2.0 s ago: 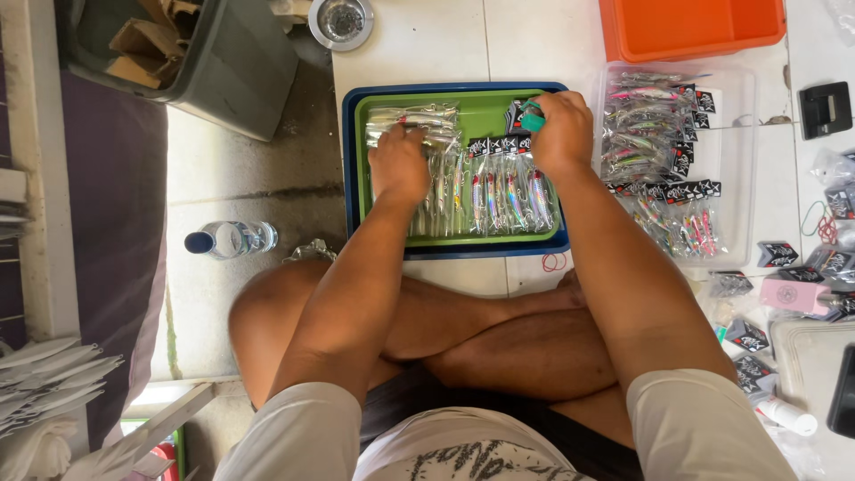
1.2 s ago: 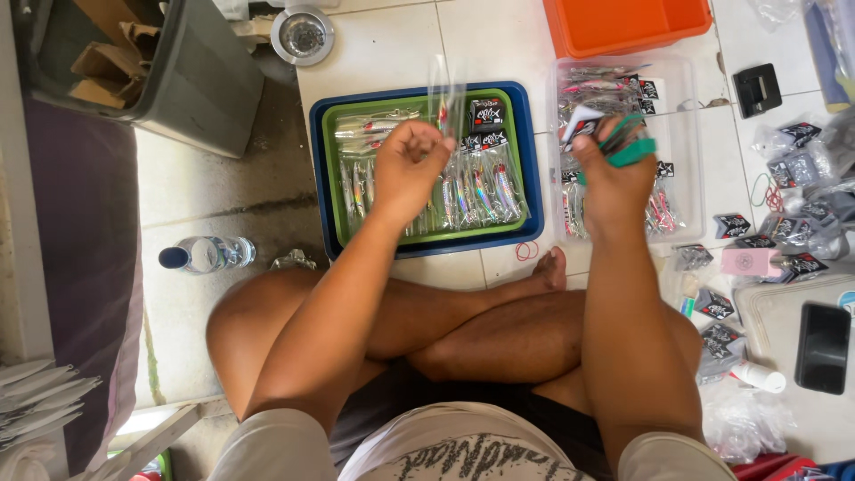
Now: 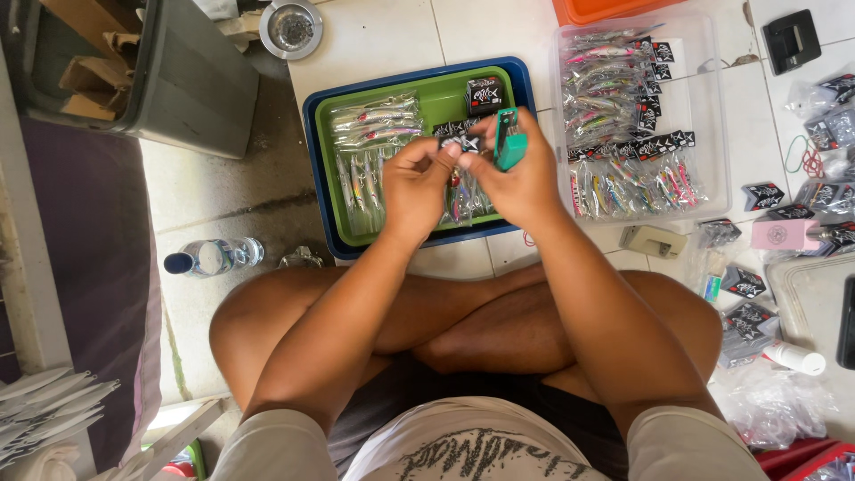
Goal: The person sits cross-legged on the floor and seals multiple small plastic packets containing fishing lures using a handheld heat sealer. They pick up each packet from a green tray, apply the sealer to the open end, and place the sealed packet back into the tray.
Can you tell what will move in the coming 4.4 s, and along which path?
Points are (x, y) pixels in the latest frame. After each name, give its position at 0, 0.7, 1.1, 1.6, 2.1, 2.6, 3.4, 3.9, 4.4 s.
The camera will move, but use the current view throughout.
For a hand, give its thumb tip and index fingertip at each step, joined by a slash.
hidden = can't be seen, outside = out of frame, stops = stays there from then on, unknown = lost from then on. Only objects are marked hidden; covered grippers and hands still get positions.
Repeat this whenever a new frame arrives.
green stapler: (509, 142) (496, 150) (516, 142) (492, 143) (479, 182) (473, 182) (491, 158) (528, 135) (494, 152)
clear fishing lure packet: (458, 191) (450, 192) (456, 189) (444, 183) (451, 199) (451, 202) (444, 177) (497, 159) (498, 168)
black printed header card: (460, 142) (445, 135) (459, 142) (456, 141) (461, 170) (460, 170) (434, 122) (486, 107) (491, 128)
left hand: (453, 145)/(456, 147) (440, 135)/(444, 140) (453, 142)/(454, 148) (441, 148)/(441, 148) (446, 169)/(450, 175) (445, 176)/(445, 179) (425, 136)/(417, 114) (349, 105)/(341, 86) (351, 129)/(357, 115)
right hand: (464, 155)/(493, 141) (450, 163)/(478, 152) (467, 145)/(493, 144) (483, 158)/(496, 124) (468, 201)/(467, 172) (459, 198)/(461, 172) (459, 187)/(473, 174) (515, 155)/(538, 123) (493, 165)/(506, 142)

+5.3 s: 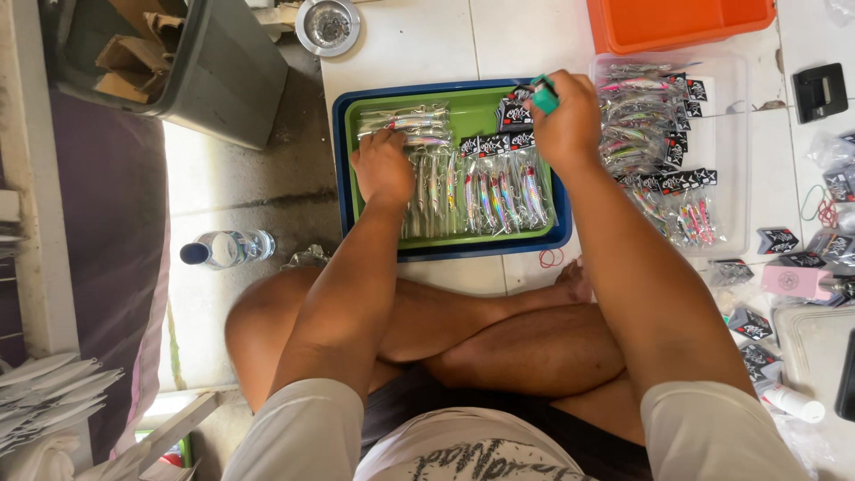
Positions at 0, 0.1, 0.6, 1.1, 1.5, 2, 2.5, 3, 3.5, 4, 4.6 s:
green stapler: (544, 96) (558, 88) (635, 167) (625, 154) (604, 156) (579, 157) (566, 160) (564, 159) (582, 154) (552, 165) (522, 202)
clear fishing lure packet: (419, 138) (419, 138) (423, 132) (442, 111) (514, 182) (517, 199) (501, 198) (498, 198) (503, 202) (486, 199) (494, 218)
black printed header card: (522, 94) (530, 83) (593, 148) (579, 136) (544, 143) (519, 156) (504, 148) (506, 149) (522, 149) (508, 163) (510, 190)
left hand: (386, 169)/(403, 137) (385, 167)/(404, 141) (399, 152)/(400, 132) (445, 98)/(434, 93) (514, 164)/(521, 156) (509, 166)/(508, 161) (504, 153)/(505, 153) (498, 156)/(499, 157) (504, 160)/(506, 156) (488, 164)/(491, 160) (490, 192)/(490, 202)
right hand: (535, 104)/(537, 92) (532, 92)/(544, 81) (585, 157)/(609, 172) (574, 151)/(597, 160) (549, 154)/(573, 153) (532, 158)/(557, 152) (516, 167)/(546, 160) (512, 168)/(545, 159) (531, 156)/(553, 158) (537, 185)/(556, 146) (514, 216)/(516, 186)

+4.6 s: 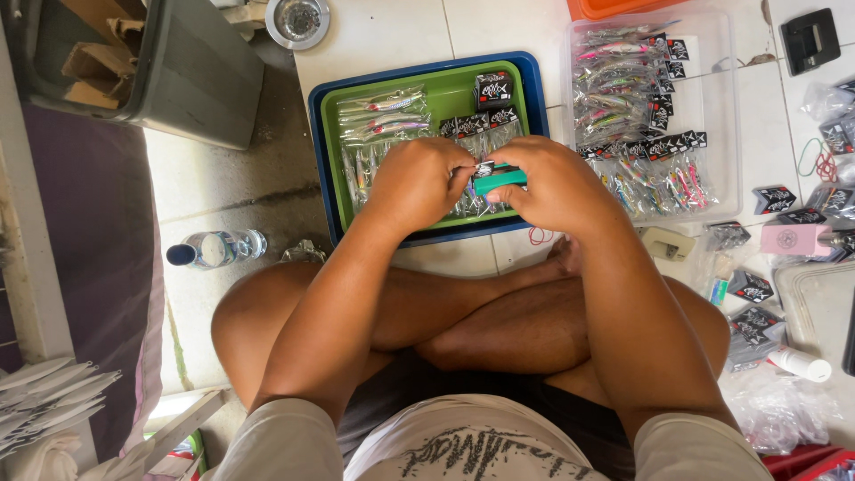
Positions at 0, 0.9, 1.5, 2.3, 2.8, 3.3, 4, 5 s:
green stapler: (498, 180) (498, 178) (482, 179) (525, 143) (506, 156) (556, 123) (500, 82) (519, 152)
clear fishing lure packet: (468, 198) (469, 197) (467, 201) (506, 157) (503, 168) (516, 171) (516, 171) hidden
black printed header card: (484, 168) (485, 166) (468, 169) (495, 107) (499, 118) (495, 119) (495, 119) hidden
clear fishing lure packet: (387, 127) (387, 127) (387, 127) (387, 127) (387, 127) (388, 118) (357, 161) (469, 199)
black printed header card: hidden hidden hidden hidden (494, 90) (494, 90) (485, 88) (465, 164)
left hand: (463, 172)/(464, 183) (466, 169)/(467, 174) (466, 193)/(464, 172) (353, 98)/(354, 91) (376, 149)/(376, 132) (368, 123)/(365, 110) (371, 117)/(367, 112) (468, 180)/(474, 172)
right hand: (491, 196)/(491, 164) (492, 195)/(492, 165) (480, 192)/(476, 170) (513, 155)/(526, 144) (506, 175)/(519, 151) (536, 134)/(545, 128) (499, 98)/(502, 81) (474, 168)/(499, 157)

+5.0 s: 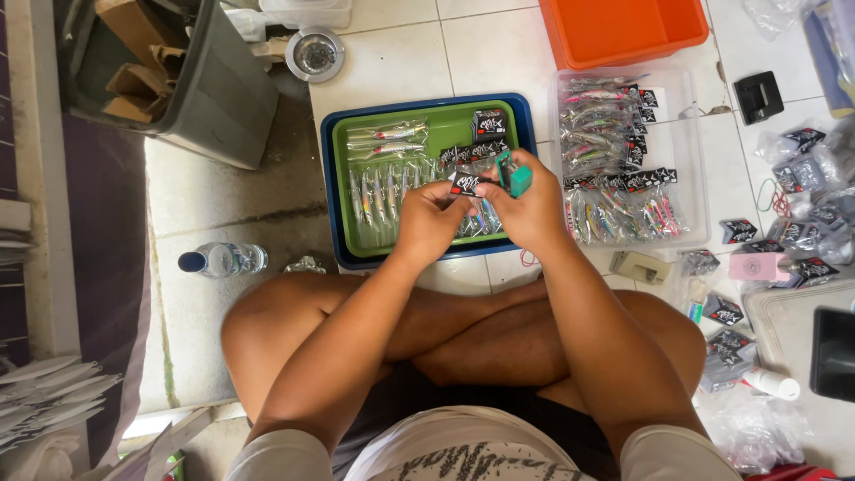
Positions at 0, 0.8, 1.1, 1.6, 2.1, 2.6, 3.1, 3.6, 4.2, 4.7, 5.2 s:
green stapler: (514, 175) (492, 183) (494, 182) (494, 181) (514, 173) (487, 204) (479, 210) (464, 212) (496, 184) (498, 182) (513, 154)
clear fishing lure packet: (476, 207) (449, 219) (450, 219) (451, 219) (455, 219) (450, 218) (455, 224) (451, 209) (446, 192) (496, 194) (508, 194)
black printed header card: (466, 184) (450, 173) (450, 171) (452, 171) (463, 170) (461, 190) (466, 199) (456, 203) (429, 148) (493, 152) (493, 148)
left hand: (467, 200)/(473, 193) (451, 169)/(452, 166) (448, 170)/(448, 167) (452, 169)/(453, 166) (455, 177)/(455, 175) (449, 190)/(453, 186) (451, 201)/(455, 206) (450, 223)/(450, 205) (434, 159)/(432, 152) (376, 152)/(366, 147) (358, 153)/(359, 152)
right hand: (474, 188)/(496, 179) (451, 195)/(472, 186) (455, 194)/(478, 183) (457, 193)/(479, 183) (478, 176)/(495, 175) (477, 219)/(477, 186) (474, 221)/(469, 196) (463, 223)/(461, 204) (468, 209)/(481, 191) (490, 202)/(501, 188) (502, 164)/(513, 161)

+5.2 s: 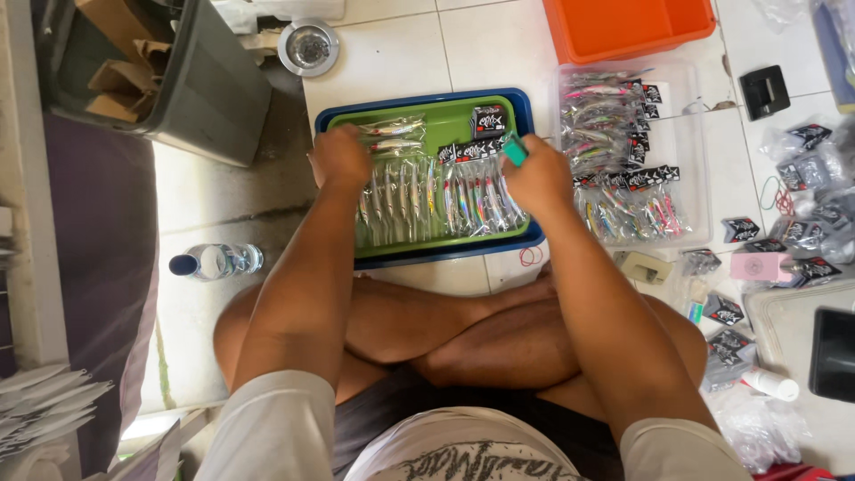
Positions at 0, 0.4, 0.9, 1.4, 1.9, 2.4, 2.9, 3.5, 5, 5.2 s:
green stapler: (514, 151) (507, 126) (505, 118) (606, 123) (542, 173) (507, 180) (506, 182) (515, 178) (519, 173) (523, 169)
clear fishing lure packet: (395, 143) (395, 143) (396, 118) (434, 144) (485, 209) (461, 210) (462, 213) (456, 218) (461, 221) (465, 223)
black printed header card: (489, 119) (489, 119) (487, 119) (529, 115) (478, 177) (454, 169) (455, 165) (458, 173) (459, 172) (465, 173)
left hand: (355, 150)/(356, 148) (363, 158)/(365, 159) (375, 118)/(380, 109) (441, 135)/(447, 117) (495, 199)/(489, 173) (447, 166)/(444, 164) (447, 166)/(446, 166) (457, 168)/(454, 169) (453, 167)/(449, 182) (461, 174)/(458, 175)
right hand: (503, 162)/(514, 158) (518, 128)/(510, 115) (510, 122)/(507, 116) (550, 119)/(571, 124) (493, 171)/(518, 177) (463, 188)/(487, 186) (464, 189)/(490, 186) (468, 182)/(493, 180) (466, 183)/(495, 179) (474, 178)/(500, 177)

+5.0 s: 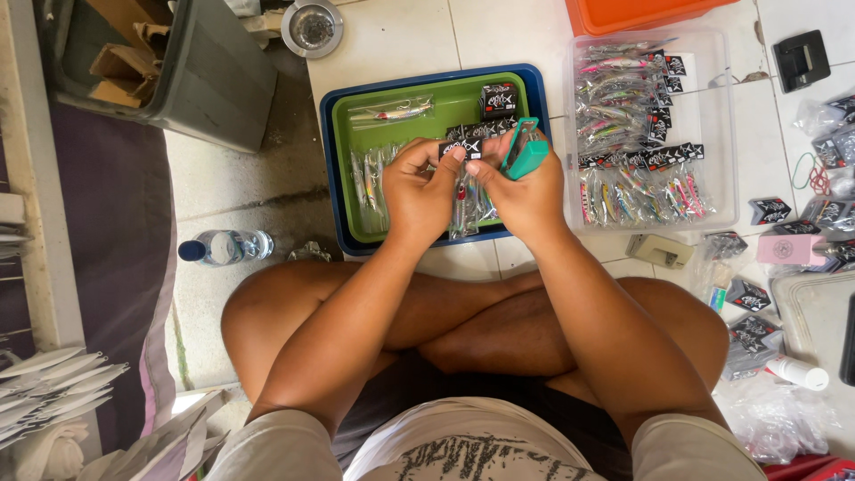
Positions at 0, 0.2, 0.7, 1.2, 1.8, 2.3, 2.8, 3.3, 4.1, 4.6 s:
green stapler: (525, 150) (530, 146) (540, 138) (536, 139) (503, 178) (485, 194) (483, 193) (480, 185) (574, 133) (536, 159)
clear fishing lure packet: (462, 200) (467, 203) (467, 197) (467, 197) (452, 199) (460, 208) (454, 206) (449, 204) (540, 149) (521, 179)
black printed header card: (461, 150) (467, 150) (479, 141) (478, 144) (466, 170) (469, 183) (464, 186) (451, 177) (528, 97) (508, 130)
left hand: (455, 145)/(452, 161) (465, 152)/(461, 154) (469, 165)/(465, 158) (467, 158)/(463, 145) (451, 167)/(457, 174) (456, 184)/(452, 195) (470, 210)/(462, 188) (444, 190)/(445, 186) (392, 114)/(396, 93) (377, 118)/(379, 114)
right hand: (470, 162)/(500, 157) (478, 157)/(505, 155) (498, 145)/(518, 145) (493, 147)/(518, 146) (488, 196)/(493, 156) (483, 208)/(474, 181) (480, 210)/(477, 188) (470, 199)/(470, 163) (548, 154)/(564, 142) (523, 182)/(549, 155)

